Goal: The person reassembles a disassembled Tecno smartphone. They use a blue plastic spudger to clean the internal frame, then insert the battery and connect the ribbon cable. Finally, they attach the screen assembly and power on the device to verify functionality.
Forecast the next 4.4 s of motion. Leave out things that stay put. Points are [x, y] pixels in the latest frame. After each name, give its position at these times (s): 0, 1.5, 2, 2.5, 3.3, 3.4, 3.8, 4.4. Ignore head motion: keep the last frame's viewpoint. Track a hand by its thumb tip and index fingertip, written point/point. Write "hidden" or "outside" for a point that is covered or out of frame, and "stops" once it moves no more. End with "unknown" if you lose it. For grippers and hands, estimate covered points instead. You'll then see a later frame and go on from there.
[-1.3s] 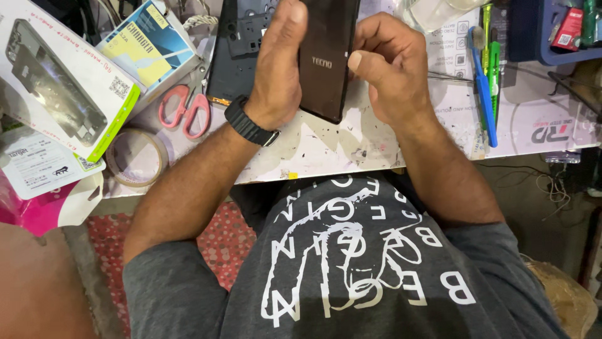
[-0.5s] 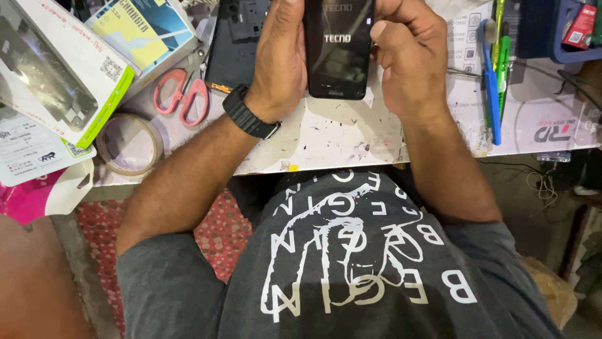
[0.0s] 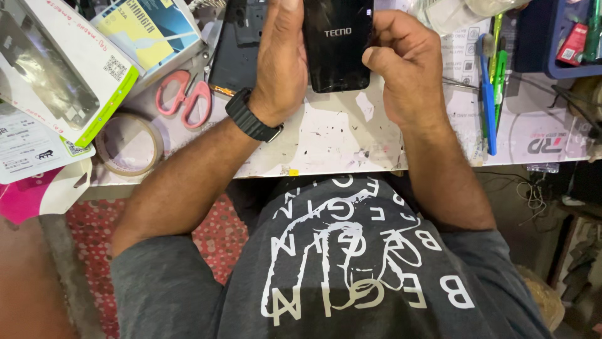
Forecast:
black Tecno smartphone: [338, 21] [337, 16] [340, 9] [339, 17] stops
left hand: [283, 5]/outside outside outside outside outside stops
right hand: [369, 56]/[356, 25] [363, 51]/[356, 24] [365, 49]/[359, 20] [366, 53]/[356, 23] [376, 39]/[360, 23] stops

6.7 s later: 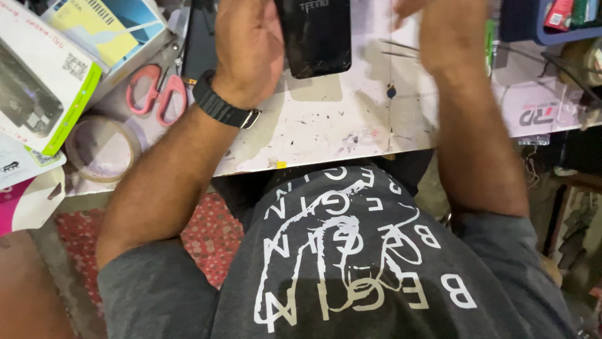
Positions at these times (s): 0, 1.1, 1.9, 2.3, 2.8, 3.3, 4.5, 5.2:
black Tecno smartphone: [314, 11] outside outside outside outside outside stops
right hand: outside/[353, 5] [352, 8]/[342, 1] [350, 11]/[343, 10] [352, 12]/[343, 3] [351, 14]/[343, 7] [350, 16]/[342, 10] [341, 35]/[338, 5] [362, 5]/[342, 3]

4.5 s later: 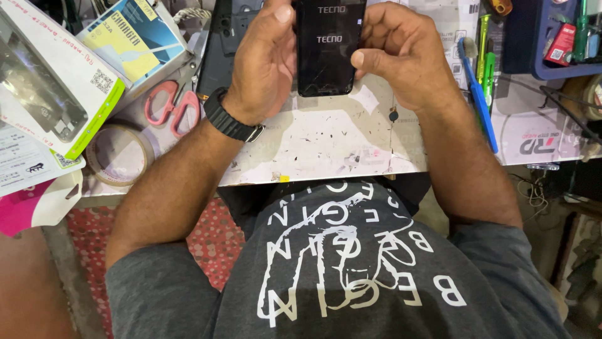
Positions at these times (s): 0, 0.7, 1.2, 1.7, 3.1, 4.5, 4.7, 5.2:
left hand: [281, 10]/outside [283, 11]/outside [283, 11]/[322, 5] [282, 11]/[317, 12] [282, 5]/outside [280, 5]/outside [281, 5]/outside [281, 4]/outside
right hand: [352, 57]/[351, 30] [374, 30]/[354, 27] [386, 21]/[355, 33] stops

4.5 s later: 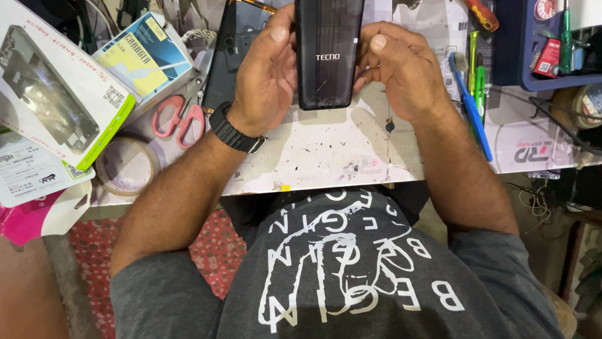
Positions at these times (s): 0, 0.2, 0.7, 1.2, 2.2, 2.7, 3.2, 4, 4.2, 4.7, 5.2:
right hand: [380, 39]/[351, 43] [380, 39]/[351, 43] [381, 40]/[351, 44] [380, 40]/[350, 45] [375, 40]/[350, 44] [376, 42]/[351, 45] [377, 41]/[351, 45] [377, 41]/[353, 43] [377, 42]/[351, 42] [364, 56]/[350, 44] [361, 58]/[347, 46]

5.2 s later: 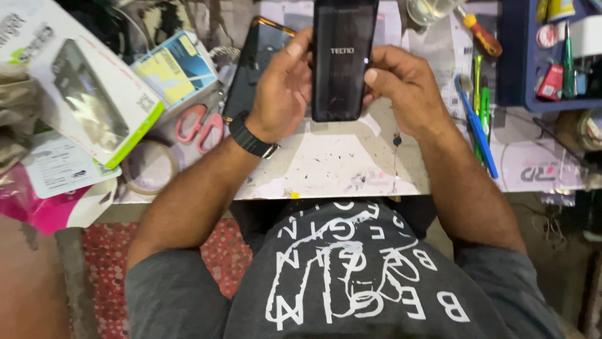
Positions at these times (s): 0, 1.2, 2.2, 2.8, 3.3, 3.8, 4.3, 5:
black Tecno smartphone: [341, 56] [338, 58] [339, 59] [339, 60] [336, 64] stops
left hand: [296, 42]/[339, 26] [289, 51]/[326, 32] [289, 51]/[327, 39] [289, 49]/[331, 42] [287, 50]/[332, 46] [287, 51]/[328, 48] [286, 52]/[327, 48] [284, 51]/[327, 53]
right hand: [370, 75]/[357, 64] [356, 90]/[354, 66] [367, 75]/[356, 68] [368, 74]/[355, 68] [376, 63]/[358, 71] [374, 66]/[358, 72] [373, 68]/[355, 71] [368, 71]/[354, 74]

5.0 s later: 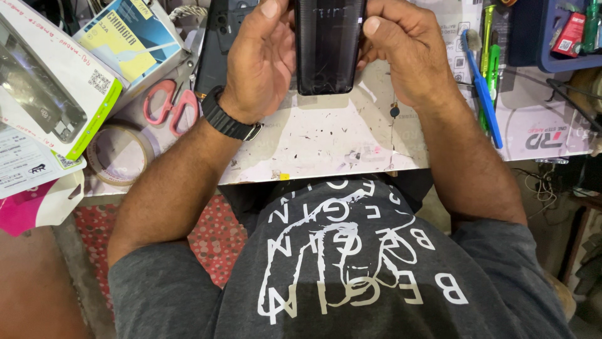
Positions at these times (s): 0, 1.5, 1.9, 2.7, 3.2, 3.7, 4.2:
black Tecno smartphone: [328, 21] [348, 76] [341, 49] [339, 36] stops
left hand: [265, 1]/[320, 3] [289, 44]/[340, 33] [268, 17]/outside [276, 17]/[326, 9] stops
right hand: [370, 24]/[352, 28] [390, 60]/[394, 42] [373, 45]/[370, 33] [376, 44]/[366, 49] [372, 53]/[361, 47] stops

